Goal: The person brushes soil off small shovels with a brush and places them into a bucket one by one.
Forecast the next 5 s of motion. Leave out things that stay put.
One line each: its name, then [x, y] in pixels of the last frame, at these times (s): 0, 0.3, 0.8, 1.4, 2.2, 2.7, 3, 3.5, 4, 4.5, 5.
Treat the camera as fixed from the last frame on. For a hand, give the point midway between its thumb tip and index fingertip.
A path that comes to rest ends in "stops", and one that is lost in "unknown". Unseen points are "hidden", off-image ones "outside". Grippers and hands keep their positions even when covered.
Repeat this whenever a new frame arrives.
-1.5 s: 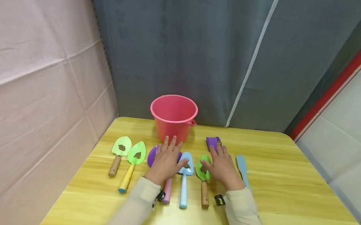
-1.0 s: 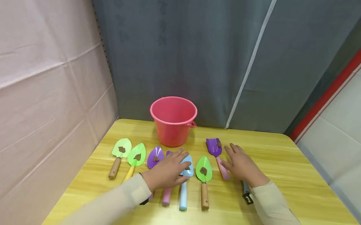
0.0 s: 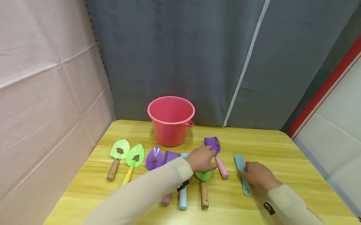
purple square shovel with pink handle: [216, 150] [215, 149] [215, 150] [218, 148] [207, 143] [199, 147] [197, 148] [195, 149] [194, 150] [193, 151] [191, 151]
light blue brush: [243, 174] [243, 175] [245, 171] [245, 168] [245, 157] [228, 150] [215, 150] [211, 153] [212, 152] [213, 152] [218, 149]
left hand: [217, 161] [224, 164] [225, 165] [218, 163] [201, 155] [191, 157] [190, 158] [187, 160] [185, 161] stops
right hand: [244, 175] [244, 176] [246, 178] [246, 177] [249, 165] [231, 156] [219, 157] [214, 160] [216, 160] [218, 159] [223, 156]

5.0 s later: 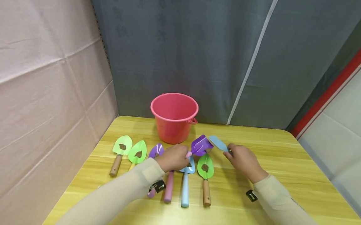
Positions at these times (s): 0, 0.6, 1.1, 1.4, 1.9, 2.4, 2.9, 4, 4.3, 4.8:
light blue brush: [225, 149] [213, 154] [217, 152] [217, 152] [219, 151] [221, 151] [218, 150] [216, 152] [218, 151] [220, 151]
right hand: [227, 155] [216, 161] [219, 159] [220, 158] [222, 157] [224, 157] [220, 157] [219, 158] [220, 157] [223, 157]

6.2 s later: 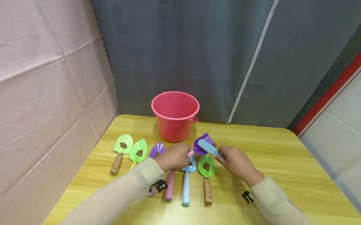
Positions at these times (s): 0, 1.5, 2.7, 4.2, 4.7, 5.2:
light blue brush: [215, 153] [213, 152] [221, 148] [229, 146] [230, 145] [215, 147]
right hand: [218, 159] [216, 157] [223, 153] [232, 152] [231, 150] [217, 153]

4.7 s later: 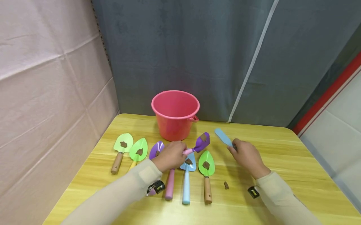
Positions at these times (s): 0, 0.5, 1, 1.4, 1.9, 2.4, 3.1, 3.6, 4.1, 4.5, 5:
light blue brush: [230, 144] [215, 146] [212, 148] [216, 147] [219, 146] [221, 146] [211, 148] [218, 146] [223, 145] [229, 142] [207, 150]
right hand: [232, 149] [217, 152] [214, 156] [218, 153] [220, 151] [222, 151] [214, 155] [219, 152] [224, 150] [229, 147] [211, 156]

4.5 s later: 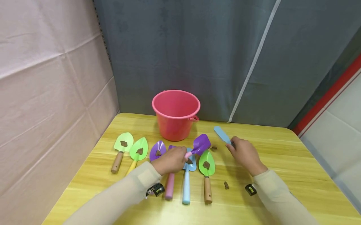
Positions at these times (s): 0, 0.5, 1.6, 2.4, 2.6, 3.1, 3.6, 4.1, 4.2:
purple square shovel with pink handle: [196, 149] [196, 150] [197, 148] [196, 146] [195, 146] [194, 146] [194, 145] [195, 143] [194, 140]
light blue brush: [229, 142] [208, 150] [224, 142] [214, 146] [220, 144] [209, 148] [216, 146] [226, 143] [231, 142]
left hand: [186, 160] [187, 160] [187, 159] [186, 158] [185, 158] [185, 159] [184, 158] [184, 156] [183, 152]
right hand: [229, 147] [211, 156] [225, 146] [215, 152] [220, 149] [212, 155] [217, 152] [227, 148] [231, 147]

